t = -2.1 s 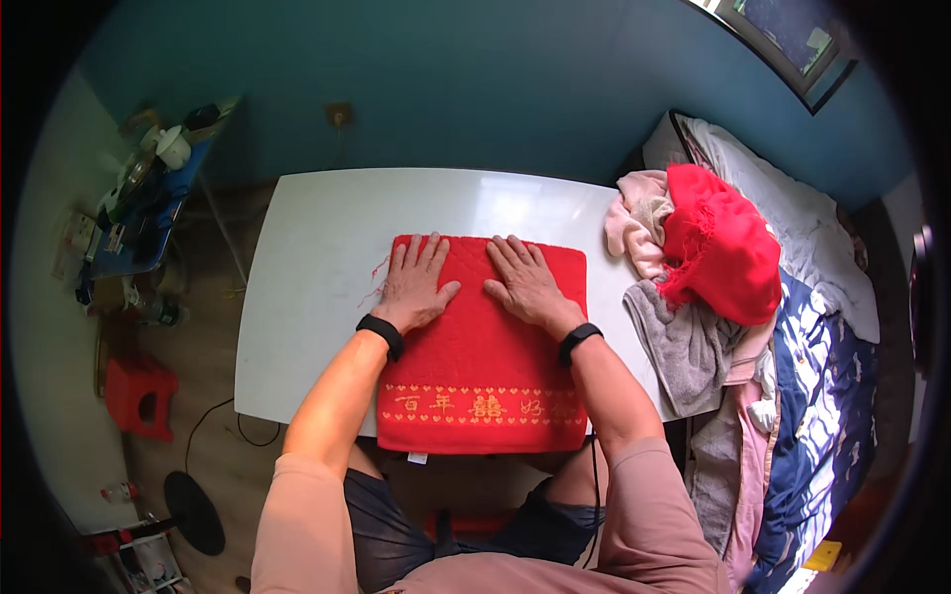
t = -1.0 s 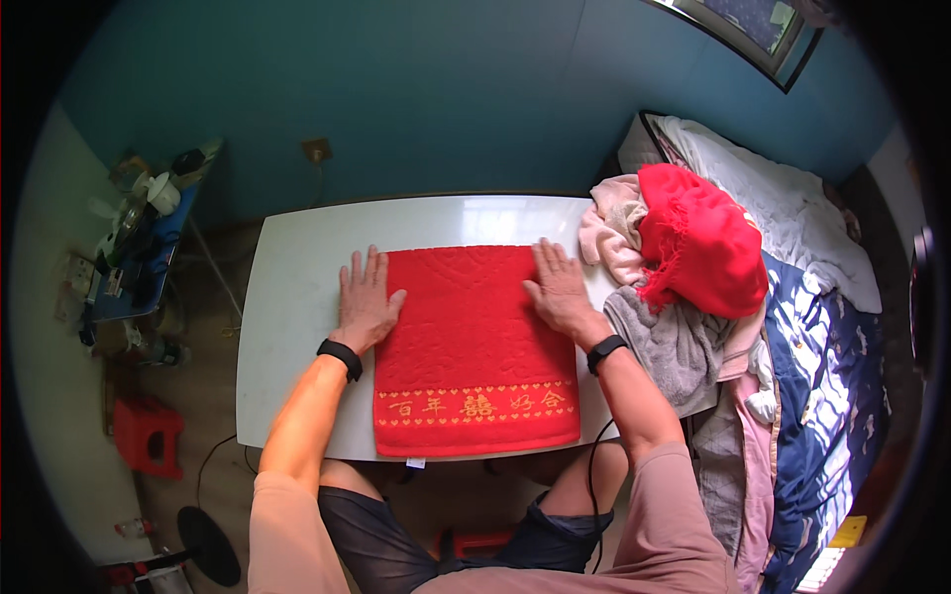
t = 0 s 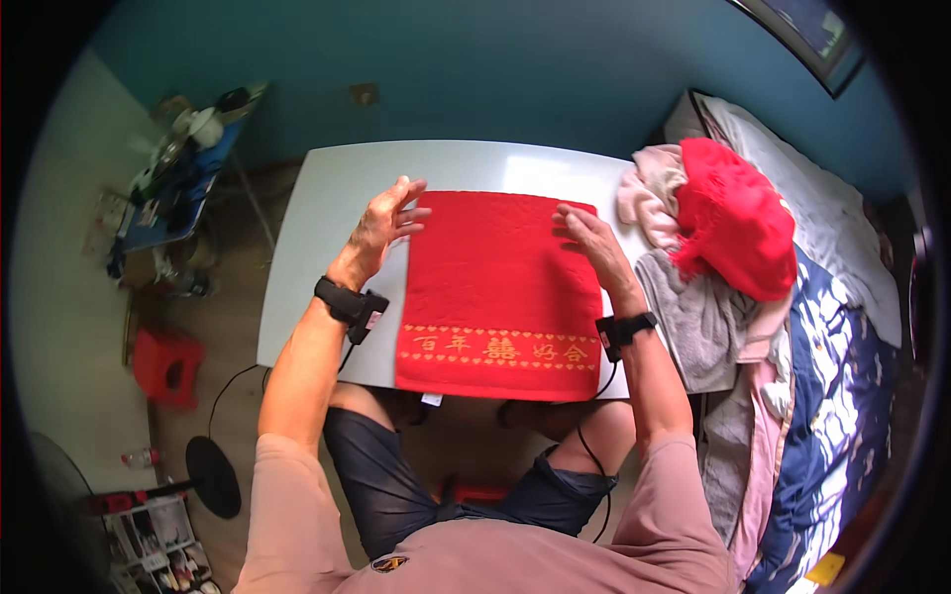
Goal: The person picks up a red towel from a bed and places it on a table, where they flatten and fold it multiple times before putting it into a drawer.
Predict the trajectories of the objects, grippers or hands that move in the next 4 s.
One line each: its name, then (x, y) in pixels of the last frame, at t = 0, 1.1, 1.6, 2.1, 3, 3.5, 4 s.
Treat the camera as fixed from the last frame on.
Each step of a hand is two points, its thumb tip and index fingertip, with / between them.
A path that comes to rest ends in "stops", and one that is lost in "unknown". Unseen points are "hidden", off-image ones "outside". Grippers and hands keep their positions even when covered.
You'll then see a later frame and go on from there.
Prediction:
left hand: (406, 182)/(420, 186) (405, 296)/(391, 302) (449, 357)/(459, 352) (540, 436)/(535, 437) (471, 240)/(451, 196) (462, 235)/(444, 194) (482, 263)/(472, 220)
right hand: (567, 216)/(557, 208) (348, 405)/(337, 410) (594, 250)/(522, 249) (494, 293)/(487, 287) (491, 241)/(510, 200) (546, 245)/(561, 209) (492, 267)/(502, 225)

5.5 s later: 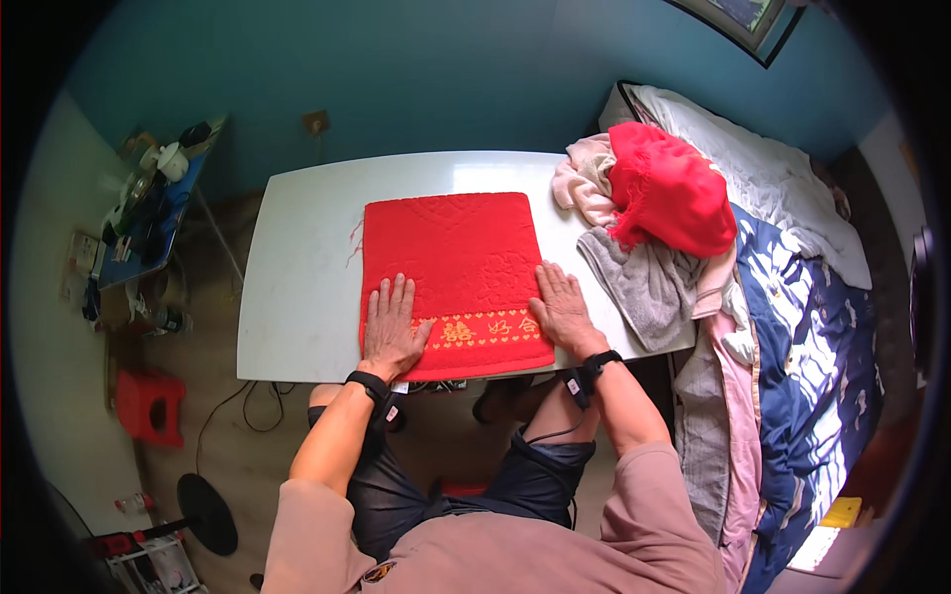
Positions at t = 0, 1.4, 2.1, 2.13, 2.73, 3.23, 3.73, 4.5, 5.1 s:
right hand: (528, 303)/(538, 267) (436, 227)/(445, 192) (506, 226)/(523, 191) (496, 228)/(511, 191) (484, 239)/(495, 205) (435, 286)/(438, 244) (510, 273)/(519, 237) (474, 334)/(479, 290) (451, 338)/(455, 290)

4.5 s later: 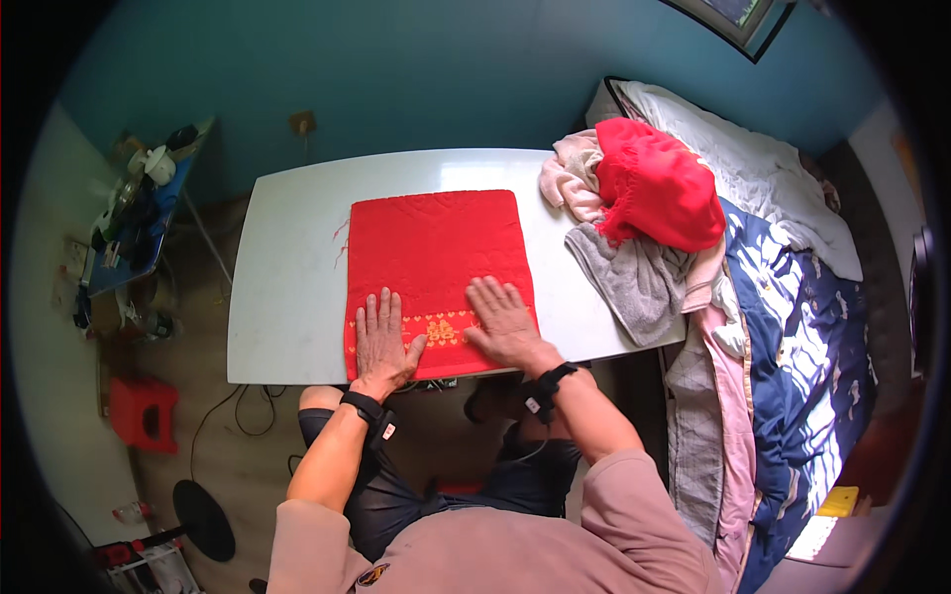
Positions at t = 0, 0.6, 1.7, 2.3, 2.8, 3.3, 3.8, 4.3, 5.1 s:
red towel with gold characters: (440, 282) (440, 282) (440, 282) (440, 282) (440, 282) (440, 282) (437, 281) (436, 280) (434, 320)
left hand: (421, 339)/(392, 294) (435, 337)/(410, 295) (420, 241)/(402, 203) (366, 244)/(348, 211) (419, 261)/(404, 222) (346, 272)/(327, 235) (358, 234)/(363, 193) (353, 215)/(358, 207) (354, 363)/(360, 352)
right hand: (465, 332)/(470, 288) (443, 337)/(446, 289) (429, 235)/(435, 198) (513, 222)/(527, 194) (427, 263)/(431, 225) (533, 250)/(540, 218) (513, 216)/(508, 191) (506, 202)/(500, 198) (518, 354)/(514, 350)

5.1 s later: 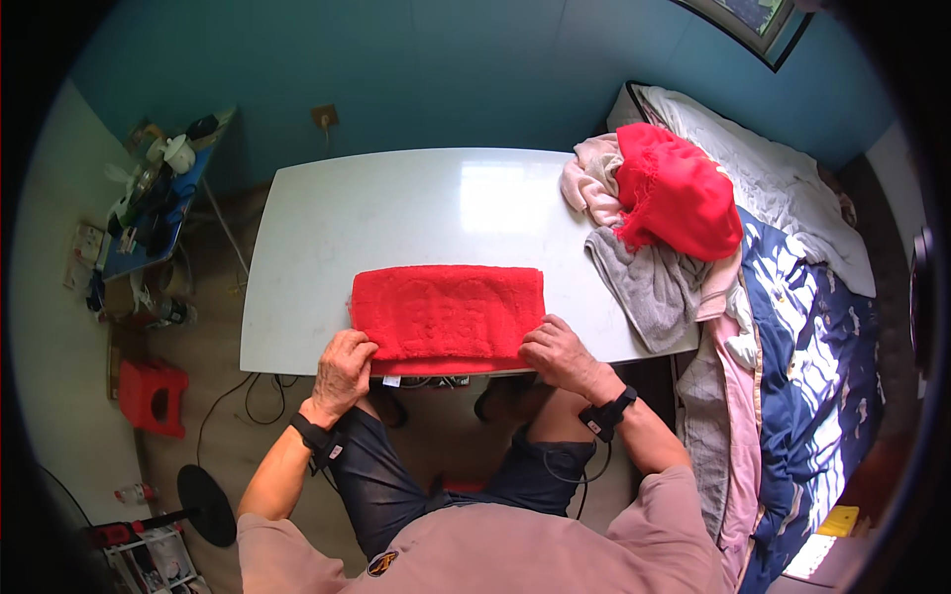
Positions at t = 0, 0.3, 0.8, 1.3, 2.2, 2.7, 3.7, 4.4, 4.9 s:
left hand: (366, 358)/(372, 346) (359, 355)/(362, 347) (376, 380)/(376, 364) (382, 388)/(382, 371) (417, 378)/(416, 365) (432, 331)/(418, 284) (423, 322)/(408, 278) (500, 326)/(488, 280) (396, 324)/(374, 283)
right hand: (529, 355)/(526, 350) (535, 355)/(535, 351) (535, 372)/(524, 352) (533, 374)/(526, 357) (517, 379)/(515, 367) (466, 329)/(471, 286) (453, 324)/(465, 280) (514, 310)/(530, 274) unknown

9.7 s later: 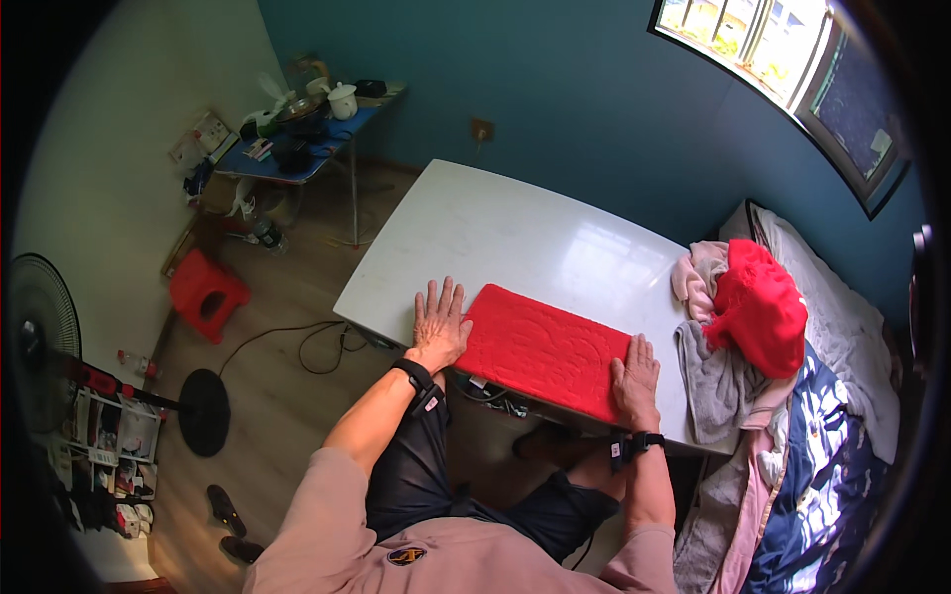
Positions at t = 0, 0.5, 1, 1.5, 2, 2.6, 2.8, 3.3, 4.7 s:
red towel with gold characters: (542, 353) (542, 353) (542, 353) (541, 350) (540, 379) (567, 339) (555, 336) stops
left hand: (473, 325)/(460, 286) (527, 351)/(525, 310) (473, 332)/(465, 296) (468, 385)/(500, 348) (462, 370)/(484, 352) (523, 314)/(526, 269) (528, 334)/(530, 291) (529, 332)/(520, 288) (529, 336)/(533, 294)
right hand: (611, 363)/(632, 338) (534, 358)/(552, 325) (628, 385)/(643, 355) (609, 425)/(593, 383) (612, 427)/(611, 405) (626, 335)/(652, 306) (547, 336)/(569, 303) (587, 349)/(607, 320) (616, 360)/(643, 340)

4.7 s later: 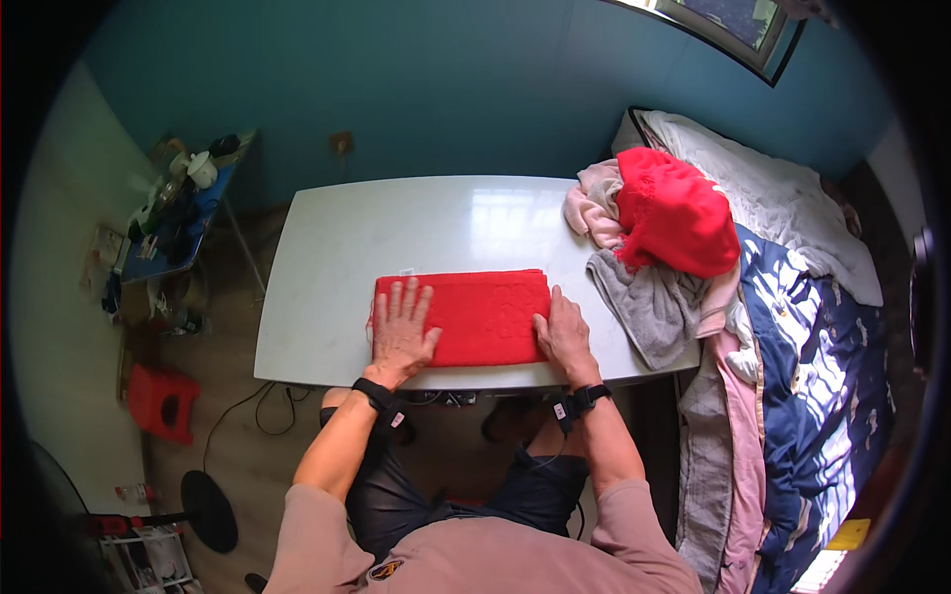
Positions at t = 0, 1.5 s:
red towel with gold characters: (464, 318) (425, 309)
left hand: (437, 329)/(424, 287) (397, 322)/(383, 304)
right hand: (536, 318)/(557, 288) (394, 323)/(404, 271)

